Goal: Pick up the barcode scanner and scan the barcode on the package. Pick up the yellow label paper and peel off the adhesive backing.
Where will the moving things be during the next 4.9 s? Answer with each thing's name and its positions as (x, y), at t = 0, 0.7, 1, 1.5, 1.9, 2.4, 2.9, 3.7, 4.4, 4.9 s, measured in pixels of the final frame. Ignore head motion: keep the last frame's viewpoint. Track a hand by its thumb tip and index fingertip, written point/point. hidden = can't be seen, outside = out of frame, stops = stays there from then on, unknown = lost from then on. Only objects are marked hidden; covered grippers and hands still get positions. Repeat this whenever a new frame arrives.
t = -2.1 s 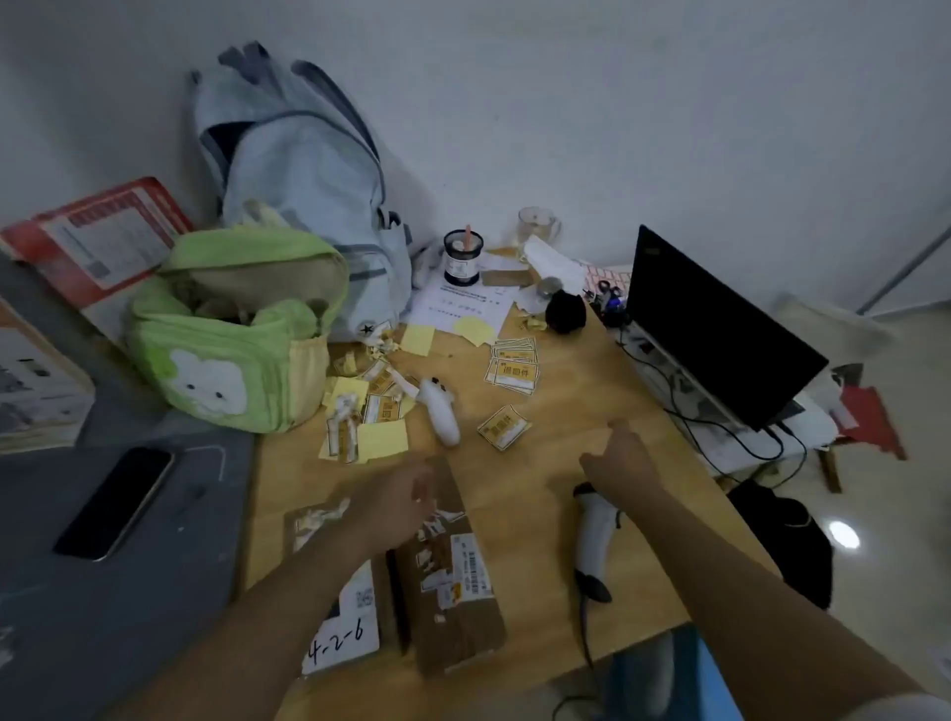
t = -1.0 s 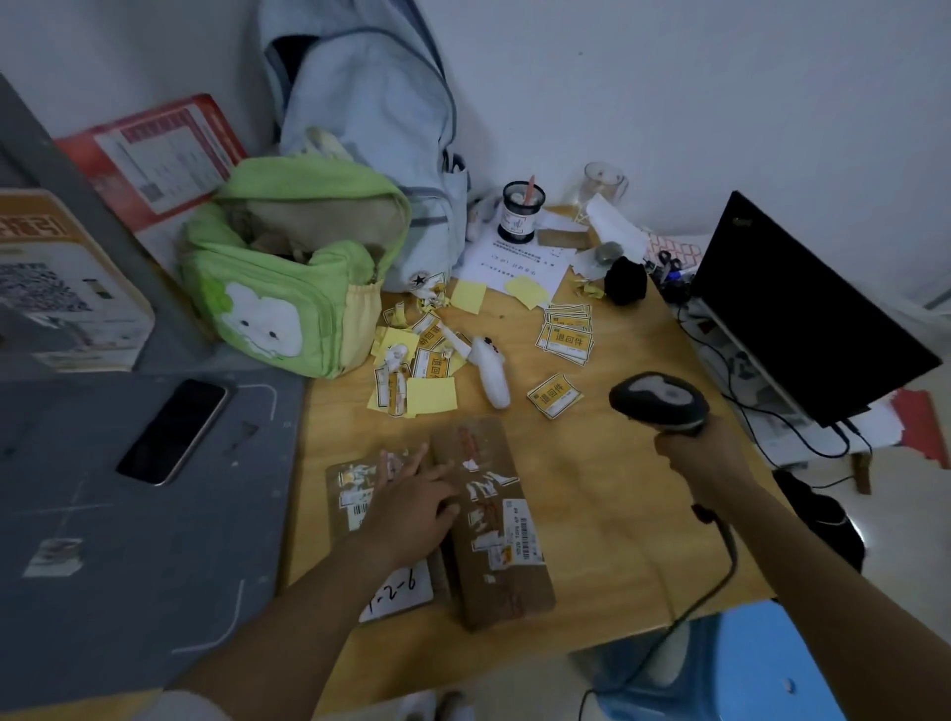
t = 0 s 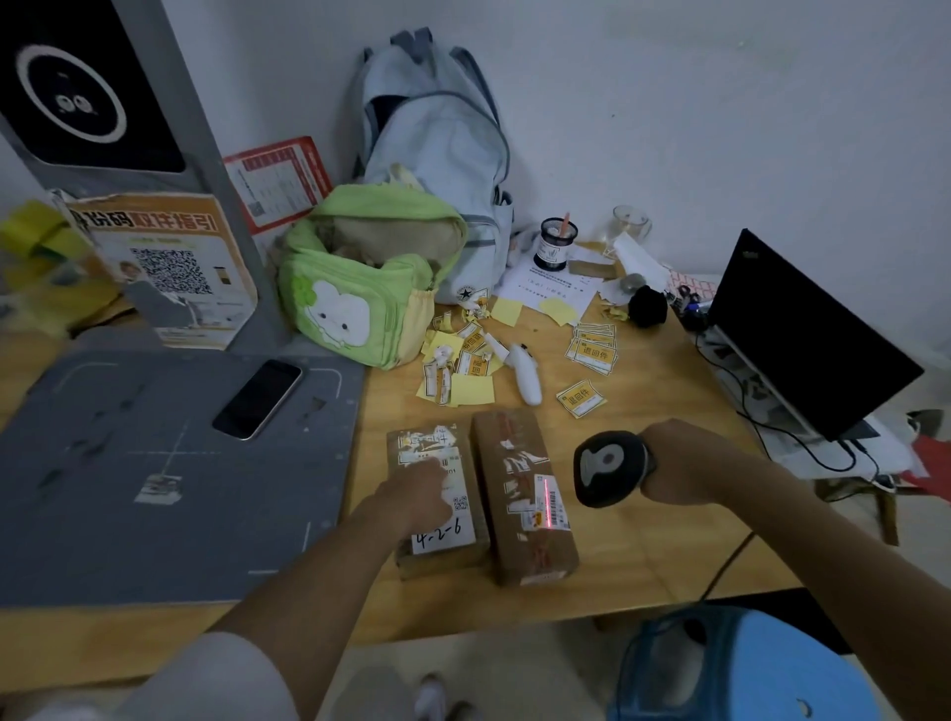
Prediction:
handheld barcode scanner: (621, 467) (619, 459) (625, 453) (642, 506) (615, 508) (622, 495) stops
yellow printed label sticker: (581, 398) (581, 398) (581, 398) (581, 398) (581, 398) (581, 398) (581, 398) (578, 399) (579, 359) (575, 153)
left hand: (445, 504)/(442, 477) (440, 506)/(441, 476) (439, 506)/(441, 472) (439, 507)/(443, 476) (440, 499)/(444, 475) (477, 385)/(466, 387) (557, 311)/(561, 311) (557, 373)/(561, 373) (552, 351)/(555, 351) (586, 184)/(581, 189)
right hand: (645, 477)/(647, 476) (641, 478)/(638, 474) (644, 482)/(642, 468) (638, 522)/(643, 509) (610, 535)/(625, 518) (665, 397)/(679, 411) (690, 318)/(687, 327) (595, 386)/(588, 382) (606, 358)/(602, 360) (590, 185)/(581, 178)

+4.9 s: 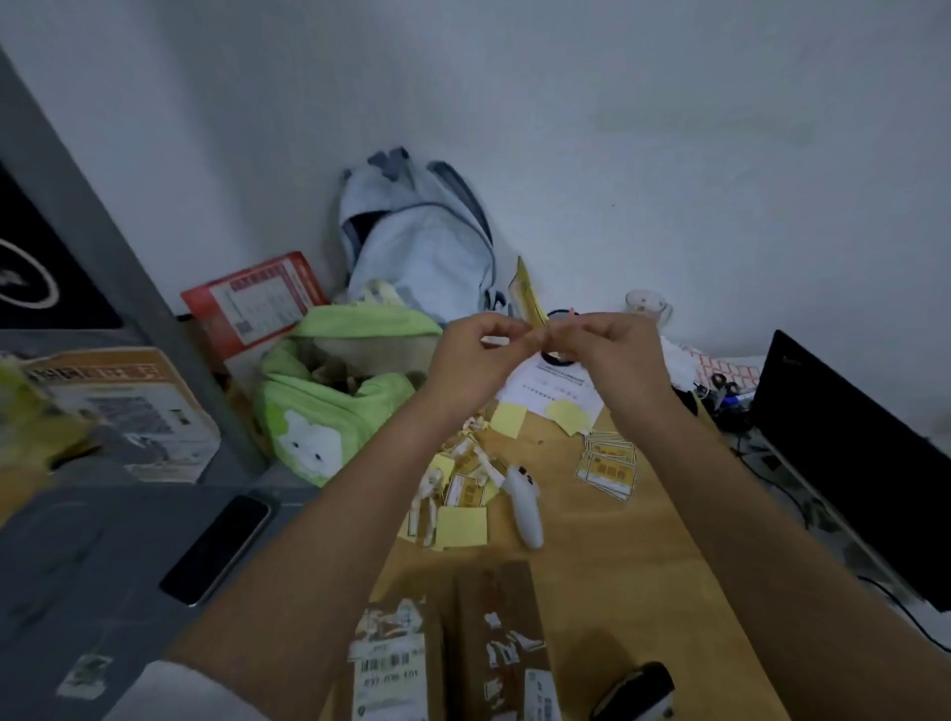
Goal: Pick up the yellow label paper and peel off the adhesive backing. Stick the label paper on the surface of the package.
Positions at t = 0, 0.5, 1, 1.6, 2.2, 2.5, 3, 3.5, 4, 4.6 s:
yellow printed label sticker: (528, 297) (454, 238) (331, 277) (340, 322) (396, 338) (383, 327) (449, 432) (465, 464) (501, 578) (504, 605)
plain yellow backing paper: hidden (509, 228) (472, 290) (504, 422) (482, 521) stops
left hand: (546, 330)/(541, 336) (442, 299)/(456, 264) (321, 275)/(326, 289) (329, 333)/(329, 355) (409, 383)/(393, 360) (458, 422)/(446, 350) (421, 428)/(408, 449) (438, 468)/(425, 464) (482, 591)/(483, 584) (500, 665)/(485, 602)
right hand: (551, 331)/(537, 327) (445, 278)/(429, 288) (489, 310)/(485, 295) (487, 455)/(487, 438) (407, 375)/(395, 379) (419, 352)/(427, 363) (476, 445)/(489, 431) (498, 486)/(501, 451) (513, 579)/(516, 556) (516, 606)/(539, 619)

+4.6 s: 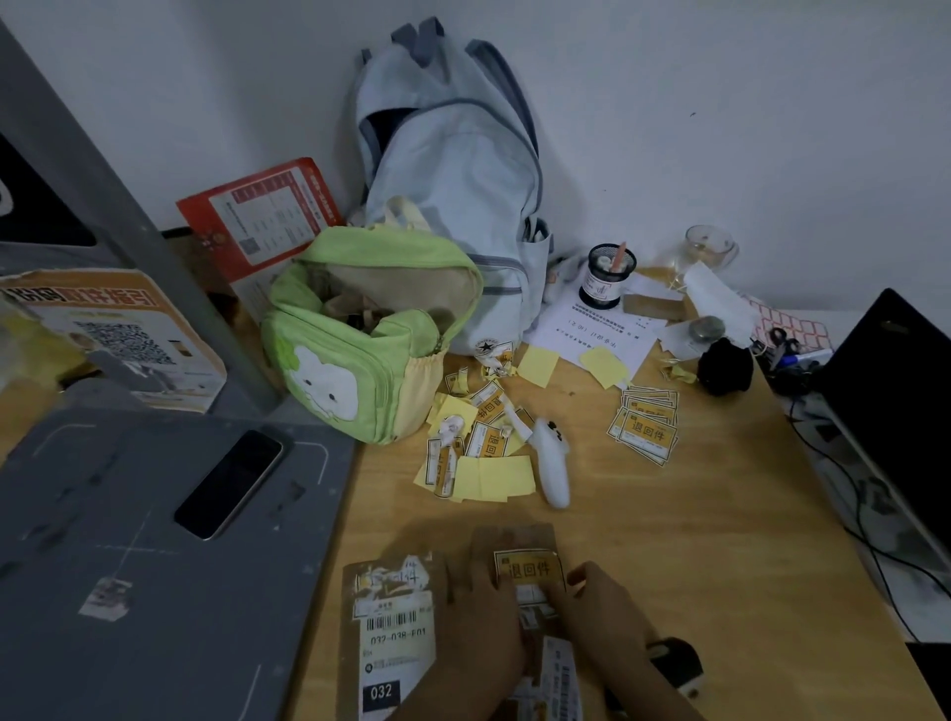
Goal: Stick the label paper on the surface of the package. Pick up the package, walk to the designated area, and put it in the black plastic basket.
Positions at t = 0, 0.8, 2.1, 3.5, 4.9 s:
long brown cardboard package: (532, 624) (530, 582) hidden hidden hidden
yellow printed label sticker: (528, 572) (527, 537) outside hidden hidden
left hand: (520, 632)/(506, 564) (548, 583)/(496, 521) (899, 544)/outside unknown
right hand: (539, 572)/(563, 586) (553, 553)/(547, 547) (901, 600)/outside unknown

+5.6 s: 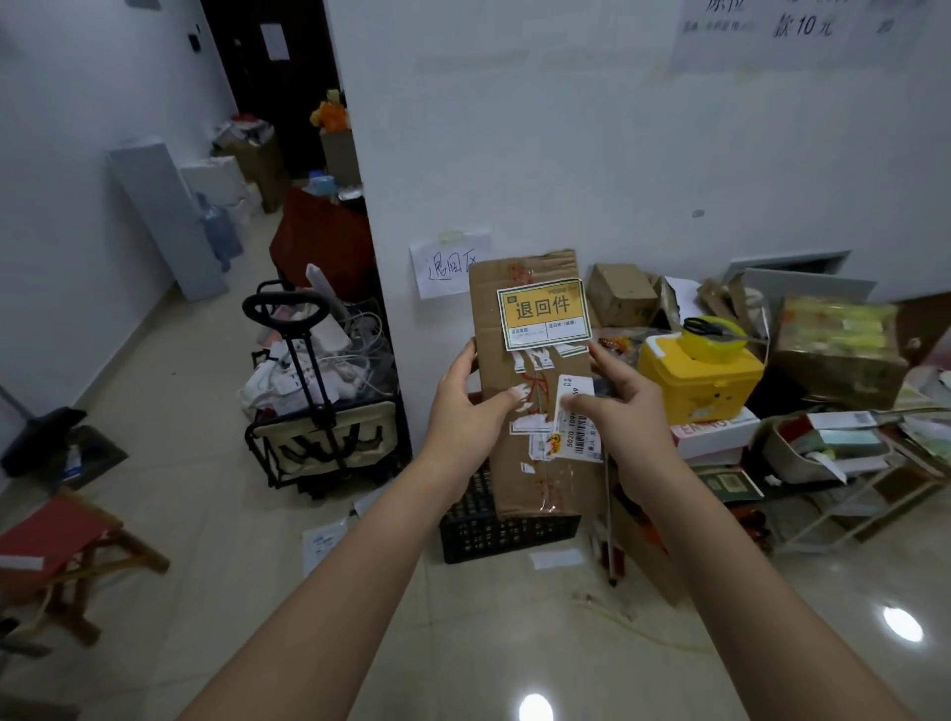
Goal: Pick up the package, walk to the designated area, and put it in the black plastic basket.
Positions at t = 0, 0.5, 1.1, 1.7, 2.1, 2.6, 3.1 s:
long brown cardboard package: (536, 384) (554, 326) (490, 298) (466, 317) (470, 358) (469, 407) (470, 446)
yellow printed label sticker: (542, 314) (558, 272) (492, 263) (469, 294) (471, 337) (467, 388) (474, 429)
left hand: (524, 383)/(500, 326) (539, 324)/(517, 282) (478, 296)/(465, 274) (459, 321)/(449, 305) (468, 353)/(464, 353) (465, 410)/(464, 399) (472, 442)/(464, 446)
right hand: (564, 400)/(585, 335) (574, 337)/(587, 306) (502, 300)/(509, 283) (479, 323)/(486, 311) (487, 371)/(482, 360) (481, 416)/(479, 409) (482, 450)/(478, 450)

